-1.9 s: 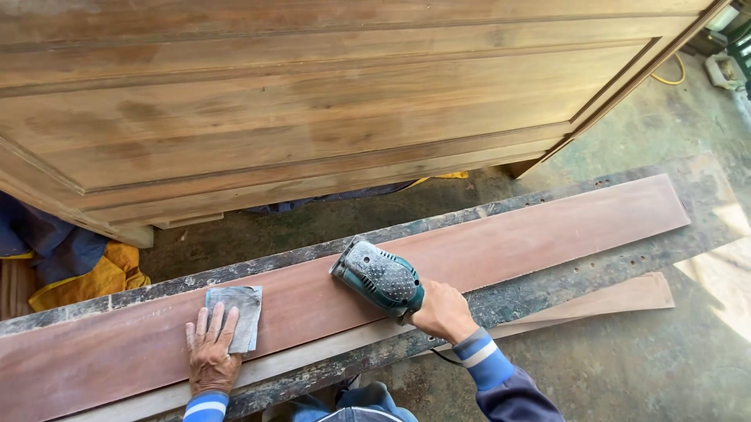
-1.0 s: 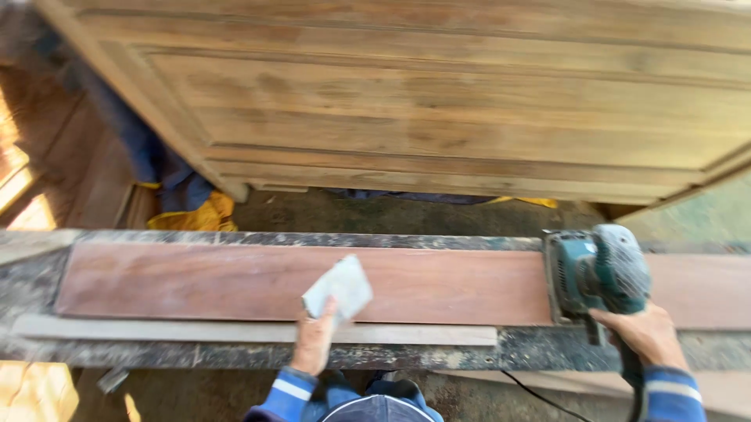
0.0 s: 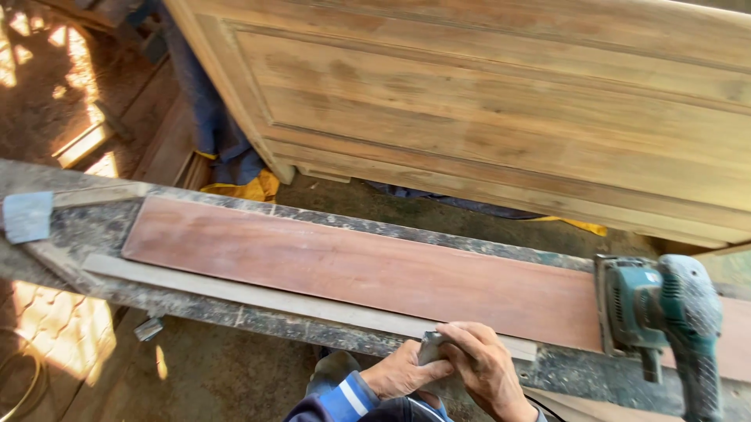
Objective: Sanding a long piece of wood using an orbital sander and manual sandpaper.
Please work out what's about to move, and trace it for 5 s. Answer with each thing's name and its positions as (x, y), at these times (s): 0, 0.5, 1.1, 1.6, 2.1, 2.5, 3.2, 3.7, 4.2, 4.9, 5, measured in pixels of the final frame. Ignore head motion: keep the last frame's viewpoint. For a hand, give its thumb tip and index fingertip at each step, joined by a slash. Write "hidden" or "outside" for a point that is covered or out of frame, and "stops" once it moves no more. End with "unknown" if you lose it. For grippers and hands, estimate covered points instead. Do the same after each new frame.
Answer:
gray sandpaper with blue edge: (435, 347) (370, 328) (264, 248) (267, 243) (318, 264) (366, 284) (354, 285) (361, 277) (427, 285) (408, 281) (365, 270)
pale gray sandpaper: hidden hidden (411, 272) (464, 300) (519, 323) (522, 310) (518, 311) (521, 307) (521, 305) (524, 306) (494, 299)
left hand: (447, 364)/(457, 365) (363, 314)/(389, 321) (257, 266)/(274, 241) (274, 254)/(279, 239) unknown
right hand: (448, 353)/(444, 324) (379, 341)/(372, 330) (383, 278)/(400, 259) (419, 292)/(432, 282) (494, 314)/(509, 307) (498, 303)/(521, 297) (493, 304)/(516, 297) (496, 300)/(518, 294) (495, 299)/(518, 292) (495, 300)/(518, 293) (465, 301)/(484, 290)

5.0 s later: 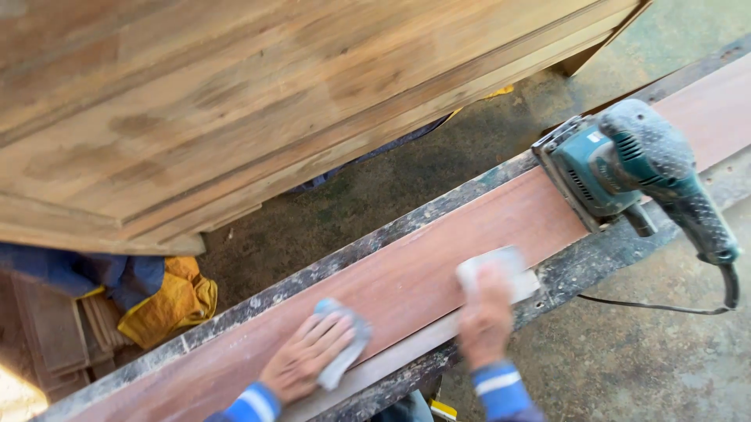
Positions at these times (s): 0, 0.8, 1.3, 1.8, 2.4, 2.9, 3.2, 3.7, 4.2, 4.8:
gray sandpaper with blue edge: (340, 341) (311, 341) (428, 247) (448, 244) (453, 271) (457, 287) (522, 257) (542, 254) (503, 257) (308, 374)
pale gray sandpaper: (493, 274) (359, 284) (527, 243) (538, 239) (545, 239) (558, 258) (562, 308) (568, 355) (568, 367) (533, 332)
left hand: (334, 356)/(354, 327) (309, 358)/(319, 342) (416, 267)/(433, 237) (436, 260)/(455, 231) (436, 288)/(464, 260) (442, 300)/(470, 277) (504, 276)/(530, 253) (524, 277)/(552, 250) (488, 268)/(516, 248) (306, 392)/(327, 369)
right hand: (466, 296)/(477, 271) (375, 296)/(370, 266) (499, 253)/(513, 230) (512, 250)/(527, 232) (532, 255)/(544, 242) (552, 271)/(556, 257) (566, 329)/(569, 315) (575, 379)/(580, 362) (578, 390)/(580, 375) (537, 356)/(537, 340)

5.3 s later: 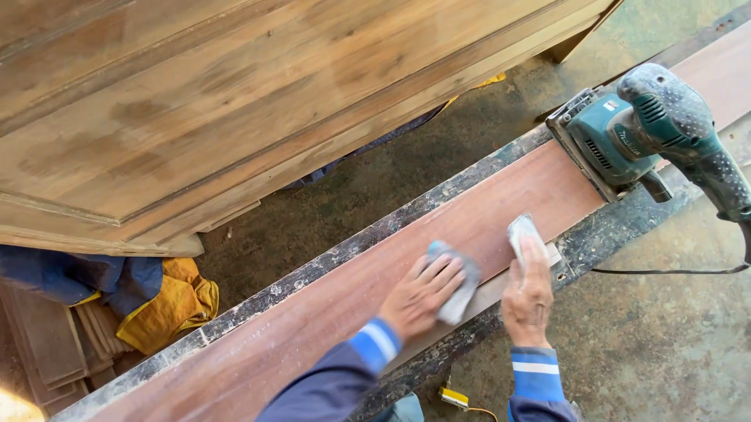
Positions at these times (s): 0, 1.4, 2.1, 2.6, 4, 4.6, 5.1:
gray sandpaper with blue edge: (453, 281) (414, 314) (253, 380) (447, 231) (288, 355) (304, 334) (338, 327)
pale gray sandpaper: (527, 241) (543, 226) (329, 320) (547, 214) (436, 298) stops
left hand: (438, 301)/(459, 272) (412, 329)/(422, 297) (269, 395)/(261, 362) (433, 256)/(447, 223) (279, 383)/(285, 348) (295, 365)/(302, 330) (334, 355)/(337, 318)
right hand: (517, 264)/(524, 240) (521, 239)/(531, 218) (338, 334)/(327, 306) (522, 226)/(531, 206) (411, 305)/(421, 285) (411, 308)/(417, 279) (410, 309)/(415, 280)

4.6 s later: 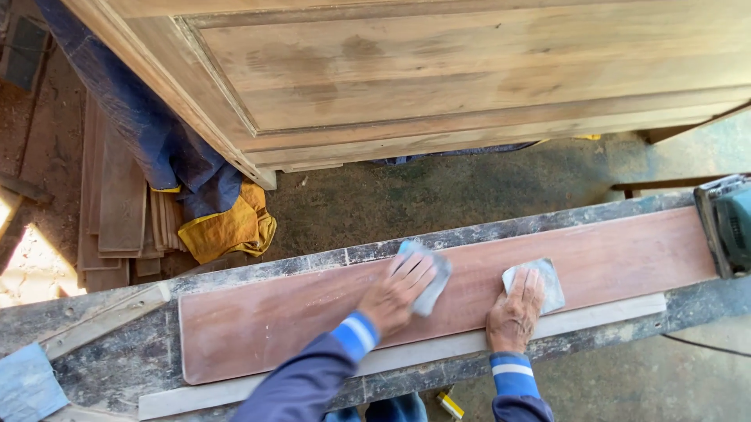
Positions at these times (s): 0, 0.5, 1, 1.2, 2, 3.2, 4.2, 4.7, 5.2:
gray sandpaper with blue edge: (424, 277) (452, 282) (427, 301) (462, 290) (299, 339) (482, 330) (379, 346) (331, 328) (393, 304)
pale gray sandpaper: (534, 286) (533, 288) (536, 285) (532, 282) (535, 307) (593, 301) (601, 293) (541, 297) (483, 300)
left hand: (405, 300)/(426, 273) (438, 305)/(456, 274) (415, 318)/(435, 291) (442, 311)/(463, 288) (287, 355)/(311, 333) (463, 345)/(483, 322) (382, 363)/(388, 328) (333, 347)/(336, 312) (389, 325)/(393, 293)
right hand: (507, 292)/(524, 269) (506, 293)/(523, 269) (505, 289)/(523, 265) (503, 287)/(522, 266) (507, 314)/(515, 291) (569, 297)/(580, 281) (575, 300)/(585, 278) unknown

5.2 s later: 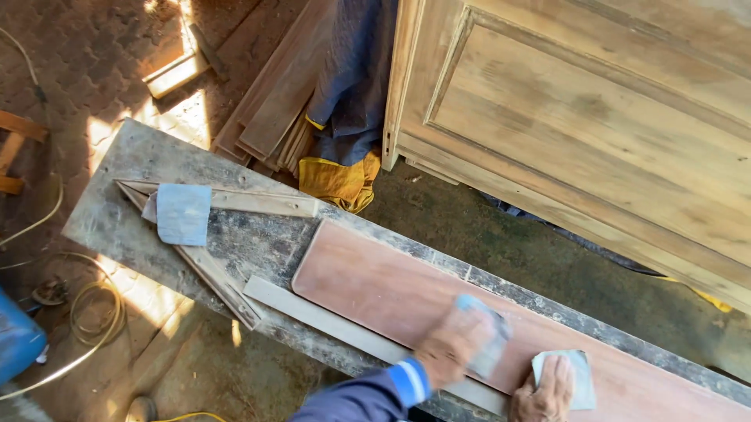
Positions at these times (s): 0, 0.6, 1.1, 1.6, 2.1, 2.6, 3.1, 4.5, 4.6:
gray sandpaper with blue edge: (481, 334) (494, 332) (531, 330) (489, 304) (308, 272) (426, 321) (502, 363) (328, 291) (351, 301)
pale gray sandpaper: (564, 380) (571, 364) (614, 385) (623, 389) (427, 303) (573, 354) (575, 347) stops
left hand: (466, 349)/(486, 324) (478, 342)/(499, 318) (526, 342)/(544, 316) (484, 323)/(497, 291) (323, 292)/(313, 256) (416, 338)/(435, 318) (494, 377)/(507, 348) (345, 309)/(350, 285) (359, 308)/(355, 281)
right hand: (539, 397)/(552, 383) (547, 364)/(557, 347) (589, 385)/(604, 363) (593, 386)/(609, 365) (427, 335)/(404, 297) (554, 362)/(553, 336) (556, 352)/(560, 335) (555, 356)/(559, 334) (557, 358)/(561, 335)

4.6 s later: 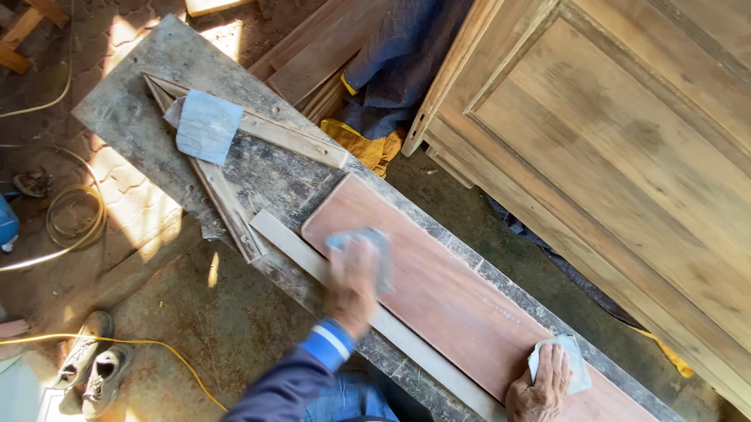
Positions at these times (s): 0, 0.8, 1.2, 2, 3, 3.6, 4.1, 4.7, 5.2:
gray sandpaper with blue edge: (359, 259) (357, 288) (395, 327) (327, 239) (410, 347) (409, 341) (403, 327) (396, 310) (385, 231)
pale gray sandpaper: (560, 365) (561, 368) (563, 370) (561, 369) (513, 332) (450, 296) (377, 220) (467, 312) (393, 301)
left hand: (365, 268)/(368, 241) (357, 297)/(363, 283) (386, 331)/(391, 306) (337, 253)/(336, 227) (389, 362)/(423, 346) (388, 361)/(416, 339) (367, 380)/(395, 361) (372, 322)/(408, 303) (374, 235)/(390, 224)
right hand: (535, 366)/(546, 346) (537, 363)/(546, 348) (542, 369)/(550, 352) (540, 371)/(548, 350) (490, 348)/(490, 323) (451, 320)/(427, 288) (376, 248)/(358, 206) (457, 337)/(466, 301) (358, 311)/(389, 284)

